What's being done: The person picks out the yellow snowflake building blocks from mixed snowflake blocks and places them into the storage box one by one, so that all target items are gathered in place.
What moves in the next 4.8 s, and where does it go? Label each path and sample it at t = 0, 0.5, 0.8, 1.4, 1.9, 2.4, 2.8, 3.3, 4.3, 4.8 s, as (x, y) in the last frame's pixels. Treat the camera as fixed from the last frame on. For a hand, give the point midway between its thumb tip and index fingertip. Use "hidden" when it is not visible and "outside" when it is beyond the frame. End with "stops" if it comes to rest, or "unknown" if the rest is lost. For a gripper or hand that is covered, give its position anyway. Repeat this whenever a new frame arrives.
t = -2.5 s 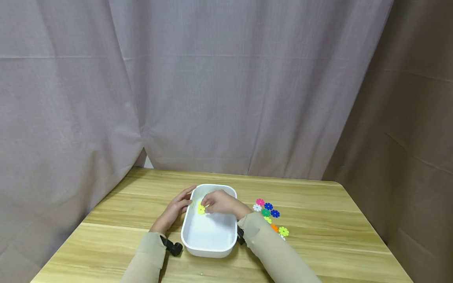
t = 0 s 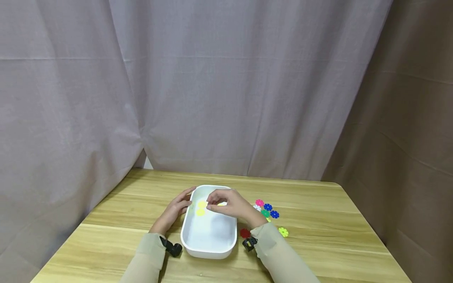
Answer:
right hand: (215, 204) (224, 203) (233, 201) (262, 210) (274, 217) (274, 220) (274, 220) (274, 220) (273, 217) (273, 215)

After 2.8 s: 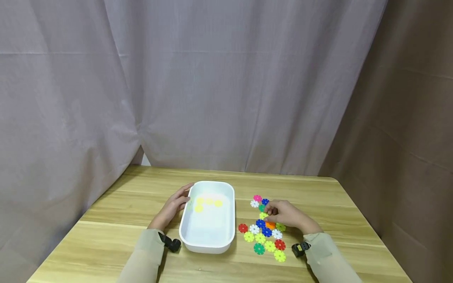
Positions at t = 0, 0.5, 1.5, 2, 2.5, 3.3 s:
yellow snowflake block: (263, 216) (265, 215) (263, 214) (262, 212) (261, 209) (253, 201)
right hand: (272, 215) (272, 215) (271, 212) (271, 210) (270, 207) (261, 198)

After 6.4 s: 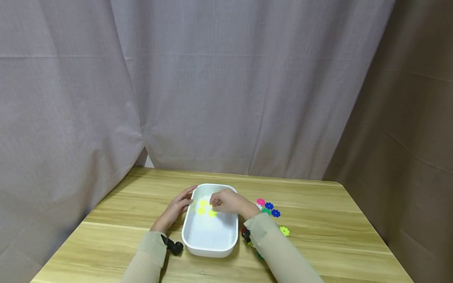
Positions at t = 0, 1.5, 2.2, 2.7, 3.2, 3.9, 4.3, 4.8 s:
right hand: (220, 207) (219, 203) (232, 201) (249, 202) (267, 209) (290, 228) stops

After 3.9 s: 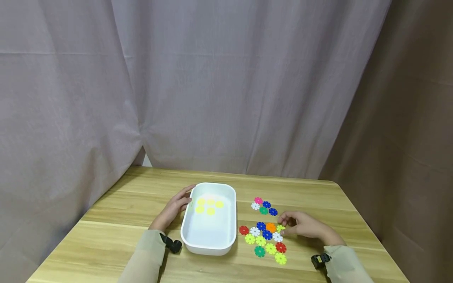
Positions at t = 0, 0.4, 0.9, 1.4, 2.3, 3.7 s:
yellow snowflake block: (281, 228) (281, 228) (282, 228) (283, 224) (282, 221) (250, 207)
right hand: (287, 226) (289, 228) (290, 227) (293, 225) (290, 220) (258, 205)

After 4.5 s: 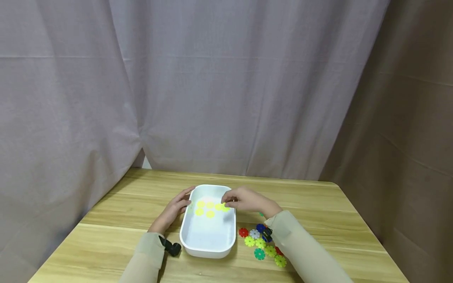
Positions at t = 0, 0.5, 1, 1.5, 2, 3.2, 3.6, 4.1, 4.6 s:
right hand: (231, 204) (227, 209) (227, 209) (225, 206) (223, 203) (231, 199) (235, 198) (244, 201) (258, 215)

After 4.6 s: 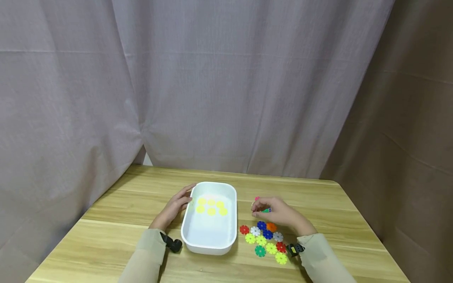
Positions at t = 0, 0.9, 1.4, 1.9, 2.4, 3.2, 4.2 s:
yellow snowflake block: (250, 238) (250, 238) (251, 237) (251, 231) (253, 227) (237, 211) (203, 216)
right hand: (259, 213) (258, 238) (259, 234) (259, 228) (261, 224) (247, 209) (212, 211)

